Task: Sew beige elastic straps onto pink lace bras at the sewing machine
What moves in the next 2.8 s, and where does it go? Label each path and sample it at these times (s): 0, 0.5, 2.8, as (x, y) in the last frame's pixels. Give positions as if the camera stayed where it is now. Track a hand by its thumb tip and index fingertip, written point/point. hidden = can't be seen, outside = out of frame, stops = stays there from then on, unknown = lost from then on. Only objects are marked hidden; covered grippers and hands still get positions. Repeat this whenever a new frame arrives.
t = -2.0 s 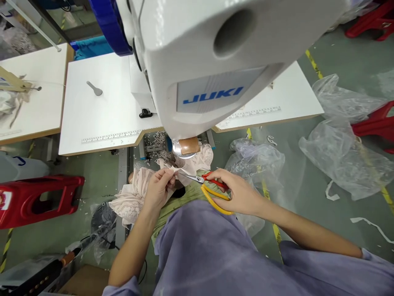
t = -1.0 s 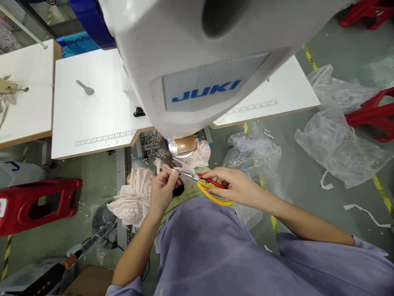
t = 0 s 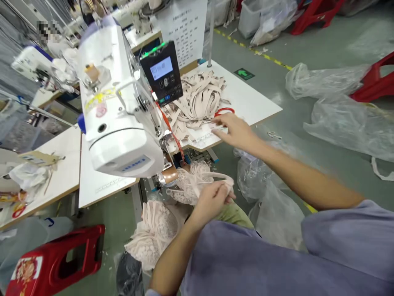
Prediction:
red and yellow handled scissors: (219, 117) (224, 110) (224, 110)
left hand: (223, 185)/(230, 193) (215, 195)/(220, 189) (165, 185)/(166, 182)
right hand: (212, 131)/(210, 124) (159, 116)/(140, 100) unknown

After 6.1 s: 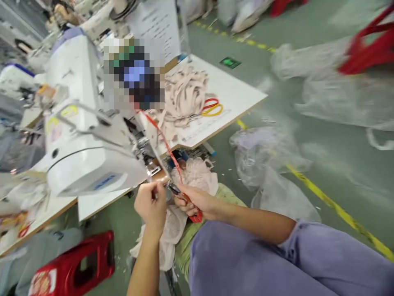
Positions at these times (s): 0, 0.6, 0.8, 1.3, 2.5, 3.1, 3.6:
thread snips on a red cord: (178, 192) (194, 173) (214, 159) hidden hidden hidden hidden
left hand: (159, 184)/(157, 185) (153, 183)/(157, 191) (150, 180)/(155, 190) (151, 178)/(156, 189) (151, 176)/(152, 181) (152, 182)/(150, 179) (175, 222)/(176, 216)
right hand: (174, 182)/(178, 196) (190, 167)/(190, 169) (210, 163)/(212, 156) (210, 169)/(210, 161) (182, 170)/(178, 167) (150, 172)/(153, 177) (209, 161)/(208, 160)

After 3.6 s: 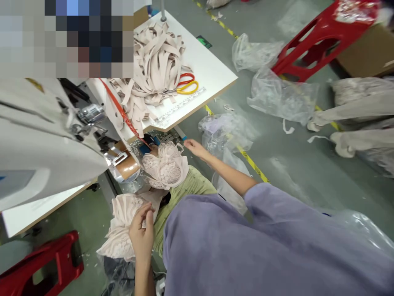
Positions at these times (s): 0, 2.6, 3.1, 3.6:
pink lace bra: (166, 168) (149, 176) (151, 176) (144, 175)
left hand: (150, 212)/(151, 205) (139, 188)/(123, 171) (139, 190)/(125, 173) (134, 190)/(120, 174)

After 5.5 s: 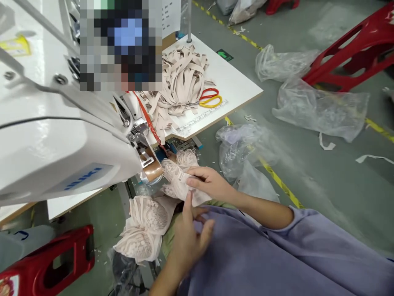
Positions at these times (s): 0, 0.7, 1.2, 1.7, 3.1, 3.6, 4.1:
pink lace bra: (183, 183) (178, 184) (174, 189) (196, 172) (206, 200) (189, 197) (173, 184)
beige elastic strap: hidden hidden hidden hidden hidden (173, 88) (166, 160)
left hand: (206, 218)/(188, 192) (179, 209)/(182, 218) (181, 212)/(170, 206) (165, 193)/(164, 184) (183, 184)/(186, 186) (175, 189)/(178, 199) (157, 185)/(156, 171)
right hand: (185, 180)/(186, 186) (190, 200)/(190, 204) (181, 201)/(183, 203) (242, 136)/(238, 138) (200, 189)/(206, 180) (164, 93)/(169, 94) (165, 164)/(169, 162)

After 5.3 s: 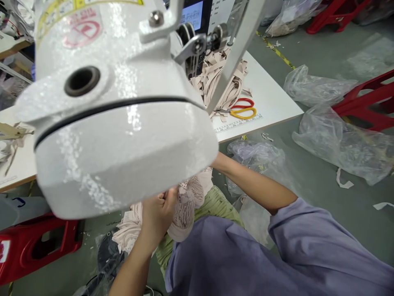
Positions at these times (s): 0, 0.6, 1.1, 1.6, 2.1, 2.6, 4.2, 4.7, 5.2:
pink lace bra: (187, 201) (187, 201) (187, 192) (186, 191) (190, 191) (186, 192) (187, 194) (174, 199) (177, 195)
left hand: (174, 183)/(177, 174) (172, 182)/(176, 174) (172, 186)/(176, 179) (169, 188)/(172, 180) (174, 187)/(176, 177) (169, 186)/(170, 174) (166, 183)/(167, 172) (152, 187)/(155, 181) (157, 182)/(160, 183)
right hand: (171, 155)/(173, 154) (174, 153)/(182, 153) (172, 153)/(174, 151) (170, 150)/(170, 149) (174, 149)/(173, 148) (174, 151)/(177, 151) (176, 149)/(174, 149) unknown

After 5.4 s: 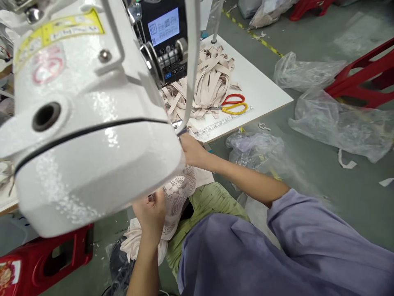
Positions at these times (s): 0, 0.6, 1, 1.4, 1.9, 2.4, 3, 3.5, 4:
pink lace bra: (177, 191) (200, 188) (206, 207) (186, 195) (188, 204) (186, 210) (185, 214) (189, 215) (184, 215)
beige elastic strap: hidden (206, 155) (249, 160) (200, 169) (189, 208) (183, 194) (179, 214) stops
left hand: (157, 184)/(159, 188) (201, 207)/(201, 222) (188, 217)/(189, 222) (153, 197)/(154, 192) (184, 211)/(185, 209) (174, 212)/(178, 203) (177, 221)/(181, 220) (179, 215)/(179, 219) (175, 210)/(177, 213)
right hand: (166, 151)/(166, 149) (206, 155)/(207, 156) (274, 121)/(283, 128) (205, 169)/(209, 167) (187, 210)/(185, 204) (187, 200)/(187, 200) (188, 227)/(189, 230) (185, 220)/(187, 226) (184, 219)/(180, 223)

